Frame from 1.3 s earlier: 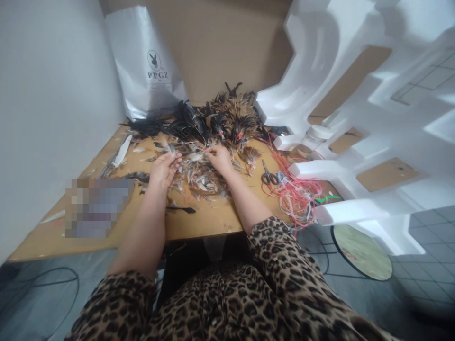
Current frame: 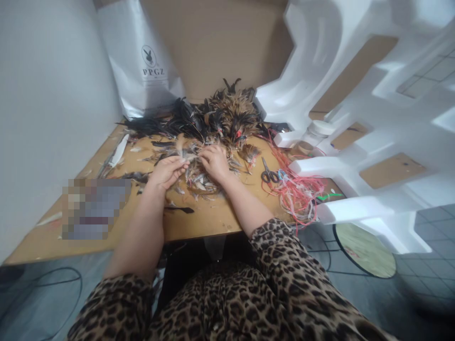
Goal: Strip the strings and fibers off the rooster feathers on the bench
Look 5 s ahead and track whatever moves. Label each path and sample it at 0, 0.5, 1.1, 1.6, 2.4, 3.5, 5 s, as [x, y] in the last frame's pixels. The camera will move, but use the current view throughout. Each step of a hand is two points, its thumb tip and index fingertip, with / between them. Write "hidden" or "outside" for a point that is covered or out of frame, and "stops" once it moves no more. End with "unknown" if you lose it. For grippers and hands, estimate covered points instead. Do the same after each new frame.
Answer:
small bunch of brown rooster feathers: [180, 147] [174, 146] [177, 144] [176, 144] [185, 149] [190, 149] [186, 146]
left hand: [186, 162]/[185, 161] [182, 157]/[180, 157] [186, 159]/[183, 159] [183, 156]/[179, 155] [189, 162]/[188, 161] [195, 165]/[194, 165] [189, 160]/[186, 160]
right hand: [200, 158]/[197, 156] [198, 156]/[196, 154] [195, 154]/[195, 154] [205, 144]/[207, 148] [198, 154]/[201, 158] [191, 158]/[196, 162] [201, 164]/[198, 164]

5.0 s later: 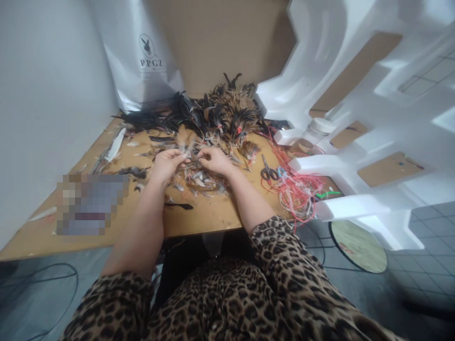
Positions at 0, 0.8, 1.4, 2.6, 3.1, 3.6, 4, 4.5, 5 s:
small bunch of brown rooster feathers: [186, 141] [175, 139] [188, 143] [188, 145] [185, 143] [188, 145] [191, 145] [183, 141] [186, 142]
right hand: [201, 160]/[197, 160] [202, 157]/[199, 152] [194, 152]/[196, 155] [196, 161]/[198, 163] [200, 146]/[205, 152] [194, 150]/[198, 153] [193, 152]/[197, 155] [205, 142]/[207, 145] [192, 165]/[195, 164]

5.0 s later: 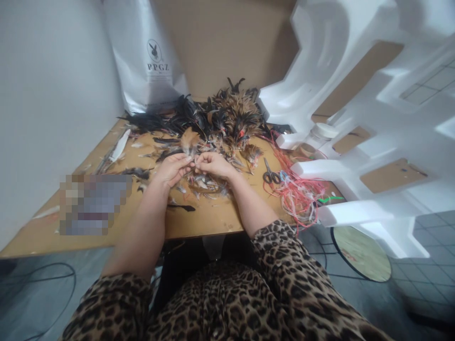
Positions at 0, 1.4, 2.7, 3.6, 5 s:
right hand: [196, 167]/[199, 166] [199, 156]/[200, 159] [210, 166]/[212, 169] [197, 154]/[201, 156] [196, 154]/[202, 160]

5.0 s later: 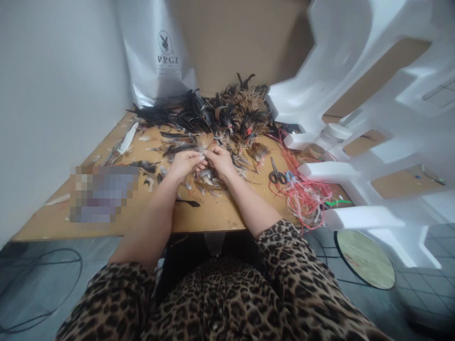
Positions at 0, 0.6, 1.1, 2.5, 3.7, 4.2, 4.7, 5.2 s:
small bunch of brown rooster feathers: [203, 145] [203, 145] [201, 145] [184, 135] [191, 141] [196, 143] [191, 136] [199, 141]
left hand: [205, 157]/[205, 160] [206, 158]/[204, 160] [206, 160]/[204, 162] [192, 148]/[190, 149] [195, 155]/[195, 154] [198, 157]/[198, 155] [197, 151]/[196, 151] [203, 157]/[203, 156]
right hand: [203, 150]/[209, 156] [203, 150]/[209, 156] [202, 152]/[207, 157] [199, 168]/[198, 169] [211, 148]/[208, 147] [208, 150]/[204, 148] [201, 148]/[201, 155] [204, 149]/[206, 152]

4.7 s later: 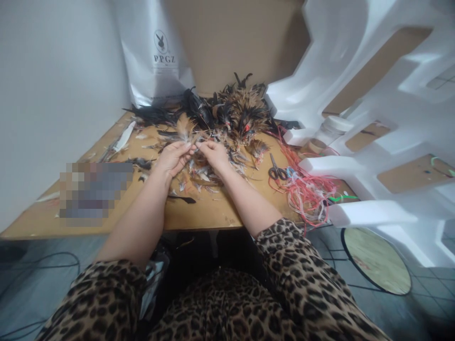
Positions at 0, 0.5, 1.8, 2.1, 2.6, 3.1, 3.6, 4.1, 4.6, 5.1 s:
small bunch of brown rooster feathers: [186, 130] [194, 135] [185, 131] [184, 131] [185, 132] [185, 133] [181, 131] [186, 132] stops
right hand: [196, 142]/[196, 149] [198, 142]/[201, 147] [221, 133]/[221, 137] [223, 140]/[222, 142] [218, 147]/[217, 148] [202, 135]/[208, 140] [200, 135]/[207, 141] [198, 135]/[204, 141] [194, 140]/[197, 145] [196, 145]/[196, 146]

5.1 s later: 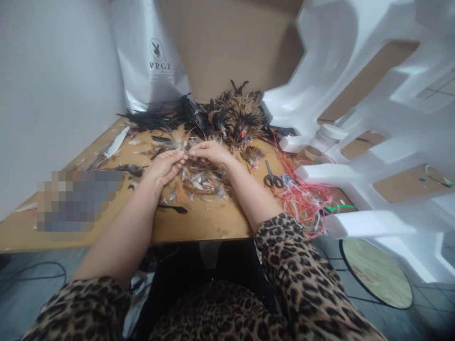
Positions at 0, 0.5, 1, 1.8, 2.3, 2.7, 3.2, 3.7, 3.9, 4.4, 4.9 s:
small bunch of brown rooster feathers: [180, 140] [181, 141] [182, 140] [184, 140] [169, 134] [170, 134] [176, 140] [172, 136] [177, 136] [179, 138] [181, 140]
left hand: [185, 155]/[184, 156] [185, 154]/[184, 154] [186, 155]/[187, 155] [188, 157]/[188, 157] [177, 147]/[177, 150] [178, 148]/[179, 151] [182, 154]/[182, 153] [181, 150]/[181, 151] [184, 152]/[184, 153] stops
right hand: [188, 152]/[189, 153] [188, 149]/[191, 151] [187, 148]/[188, 150] [185, 149]/[189, 153] [186, 166]/[188, 167] [191, 167]/[191, 170] [192, 151]/[193, 153] [197, 141]/[196, 146] [189, 144]/[191, 151] [188, 145]/[190, 148] [187, 150]/[187, 151]

